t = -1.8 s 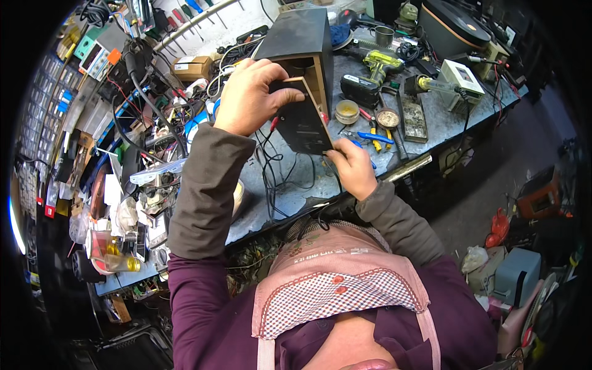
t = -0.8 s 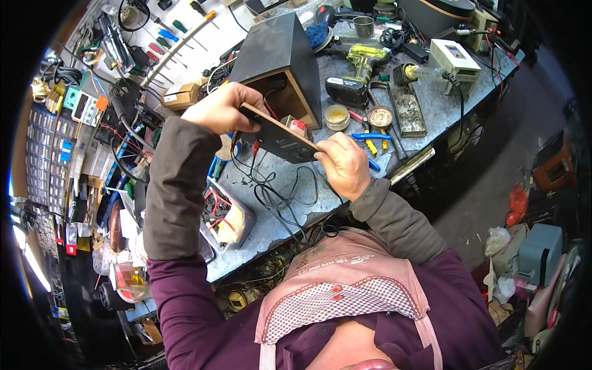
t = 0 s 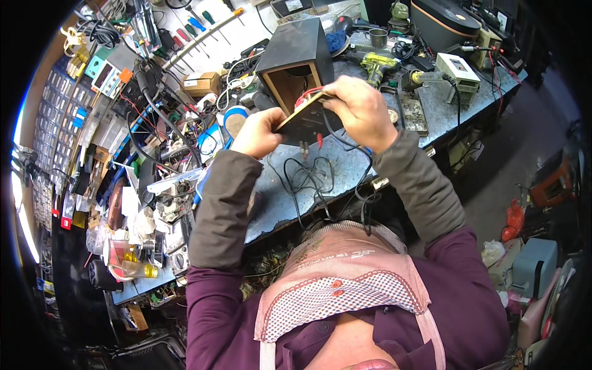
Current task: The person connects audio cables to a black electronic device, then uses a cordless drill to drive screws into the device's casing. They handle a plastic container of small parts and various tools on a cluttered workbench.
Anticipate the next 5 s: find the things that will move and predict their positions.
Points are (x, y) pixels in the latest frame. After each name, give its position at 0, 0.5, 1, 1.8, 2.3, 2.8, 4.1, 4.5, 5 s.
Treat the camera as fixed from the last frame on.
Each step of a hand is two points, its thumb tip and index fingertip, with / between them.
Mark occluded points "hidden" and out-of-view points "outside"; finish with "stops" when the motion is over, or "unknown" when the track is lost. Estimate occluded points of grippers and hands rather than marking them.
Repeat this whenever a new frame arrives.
black speaker back panel: (306, 118) (296, 114) (291, 116) (297, 117) (301, 115) (299, 116) (321, 122) (317, 118) (318, 117)
red-handled screwdriver: (366, 115) (366, 115) (366, 115) (335, 136) (325, 147) (319, 149) (336, 164) (334, 163) (342, 162)
left hand: (284, 139)/(285, 129) (296, 140)/(295, 134) (295, 139)/(292, 136) (301, 138)/(298, 132) (302, 139)/(300, 133) (300, 139)/(297, 133) (313, 146)/(310, 142) stops
right hand: (326, 103)/(328, 95) (314, 75)/(314, 70) (383, 124)/(382, 120) (338, 139)/(338, 129) (323, 151)/(322, 138) (320, 153)/(323, 147) (331, 166)/(336, 158) (327, 164)/(332, 156) (334, 161)/(339, 152)

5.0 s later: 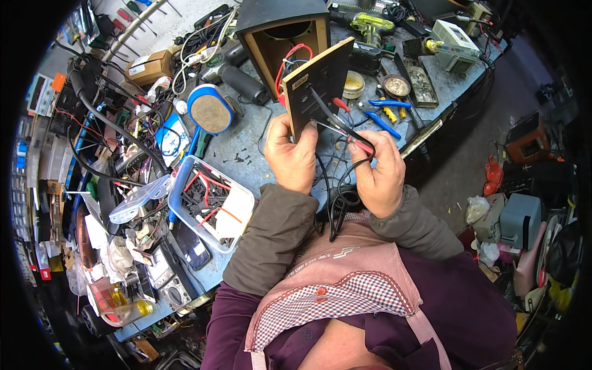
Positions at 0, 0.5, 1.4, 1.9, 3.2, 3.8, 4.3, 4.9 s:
black speaker back panel: (317, 88) (319, 89) (315, 89) (313, 89) (307, 88) (308, 90) (311, 88) (290, 84)
red-handled screwdriver: (361, 145) (362, 145) (358, 150) (346, 146) (340, 148) (340, 146) (354, 149) (384, 106)
left hand: (311, 124)/(306, 122) (309, 124)/(303, 122) (308, 126)/(302, 122) (307, 125)/(301, 123) (306, 123)/(298, 118) (306, 124)/(298, 119) (306, 125)/(300, 121) (284, 114)/(278, 111)
right hand: (352, 146)/(358, 134) (353, 147)/(359, 134) (347, 152)/(354, 136) (347, 156)/(349, 144) (340, 152)/(339, 154) (342, 143)/(335, 149) (346, 137)/(333, 146) (375, 106)/(386, 88)

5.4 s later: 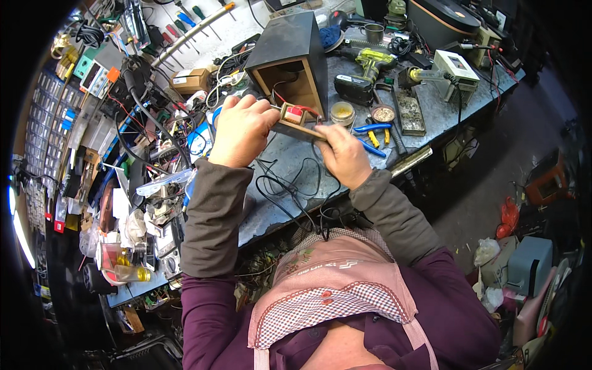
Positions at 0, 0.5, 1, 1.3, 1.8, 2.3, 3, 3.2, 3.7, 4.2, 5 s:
black speaker back panel: (291, 127) (290, 114) (287, 100) (290, 97) (286, 98) (291, 97) (285, 99) (286, 99) (284, 103) (285, 96) (288, 95)
left hand: (268, 122)/(274, 118) (251, 108)/(243, 101) (253, 89)/(253, 79) (257, 90)/(254, 80) (254, 91)/(251, 82) (259, 91)/(254, 82) (260, 88)/(257, 83) (260, 88)/(263, 87) (249, 84)/(257, 83) (249, 80)/(255, 81) (256, 78)/(255, 74)
right hand: (321, 143)/(319, 126) (330, 140)/(332, 133) (319, 127)/(327, 126) (323, 115)/(327, 115) (324, 113)/(326, 112) (324, 113)/(332, 112) (293, 81)/(291, 62) (294, 80)/(299, 62) (295, 88)/(299, 76) (310, 94)/(317, 81) (312, 91)/(319, 81)

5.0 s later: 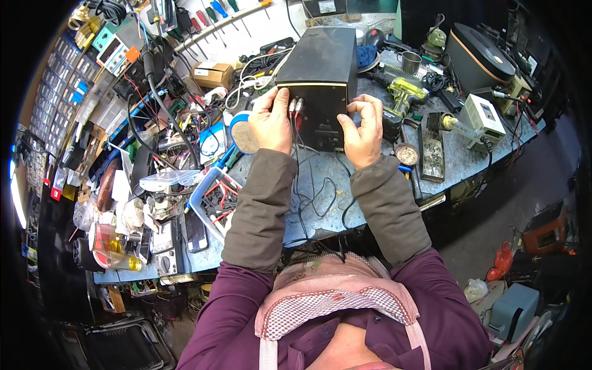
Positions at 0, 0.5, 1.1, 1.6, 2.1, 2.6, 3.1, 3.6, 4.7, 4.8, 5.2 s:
black speaker back panel: (314, 116) (316, 114) (319, 113) (319, 110) (319, 110) (318, 110) (321, 110) (334, 115) stops
black power cord with plug: (344, 227) (344, 227) (344, 227) (344, 227) (344, 227) (344, 227) (344, 227) (344, 227) (349, 252) (351, 251) (361, 247)
left hand: (284, 91)/(283, 86) (294, 115)/(287, 111) (305, 117)/(314, 124) (290, 118)/(312, 120) (308, 136)/(305, 122) (308, 130)/(300, 118) (314, 120)/(303, 105) (319, 130)/(310, 114) (323, 261)/(321, 257) (326, 254)/(321, 254) (342, 272)/(339, 277)
right hand: (340, 117)/(350, 108) (338, 115)/(351, 113) (333, 154)/(349, 157) (336, 145)/(343, 148) (344, 136)/(359, 115) (343, 134)/(356, 116) (344, 129)/(355, 115) (369, 136)/(377, 121) (350, 259)/(343, 256) (354, 259)/(342, 249) (348, 251)/(346, 249)

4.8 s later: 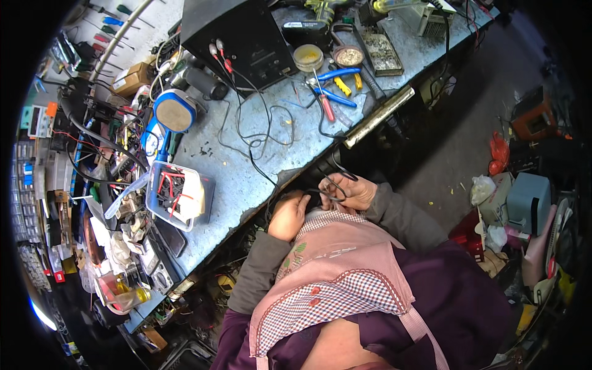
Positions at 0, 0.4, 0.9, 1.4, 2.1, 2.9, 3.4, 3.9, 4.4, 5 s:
black power cord with plug: (333, 185) (341, 176) (343, 181) (345, 211) (310, 237) (361, 215) (382, 197) (380, 154) (377, 143) (377, 137)
left hand: (309, 199)/(304, 201) (323, 212)/(323, 219) (320, 241)/(325, 245) (299, 279)/(293, 287) (223, 310)/(241, 306) (367, 191)/(370, 189) (349, 222)/(363, 212) (335, 223)/(349, 210) (231, 187)/(231, 181) (245, 186)/(243, 181)
right hand: (339, 192)/(322, 186) (333, 187)/(330, 185) (307, 205)/(307, 200) (339, 171)/(329, 169) (341, 167)/(338, 170) (357, 274)/(343, 278) (391, 170)/(362, 167) (379, 151)/(370, 156) (378, 148)/(376, 156) (379, 141)/(381, 141)

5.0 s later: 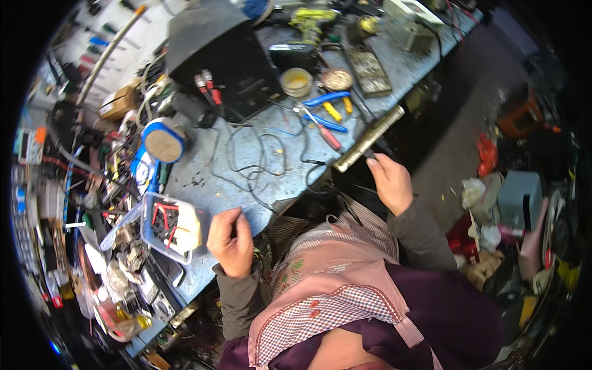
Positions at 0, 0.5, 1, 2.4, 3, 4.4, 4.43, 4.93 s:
black wooden speaker cabinet: (216, 54) (216, 54) (219, 46) (226, 46) stops
black power cord with plug: (368, 157) (311, 178) stops
clear plastic box of small parts: (173, 228) (173, 228) (173, 228) (173, 225) (203, 231) stops
left hand: (240, 216)/(238, 211) (242, 212)/(240, 207) (245, 212)/(244, 208) (184, 246)/(175, 241) (194, 258)/(187, 249) (183, 263)/(175, 257) (185, 263)/(178, 258) (191, 269)/(183, 263)
right hand: (370, 161)/(372, 160) (289, 109)/(290, 49) (262, 101)/(245, 47) (313, 200)/(306, 193) (286, 255)/(278, 252) (302, 215)/(297, 212) (302, 218)/(296, 215) (235, 219)/(228, 217)

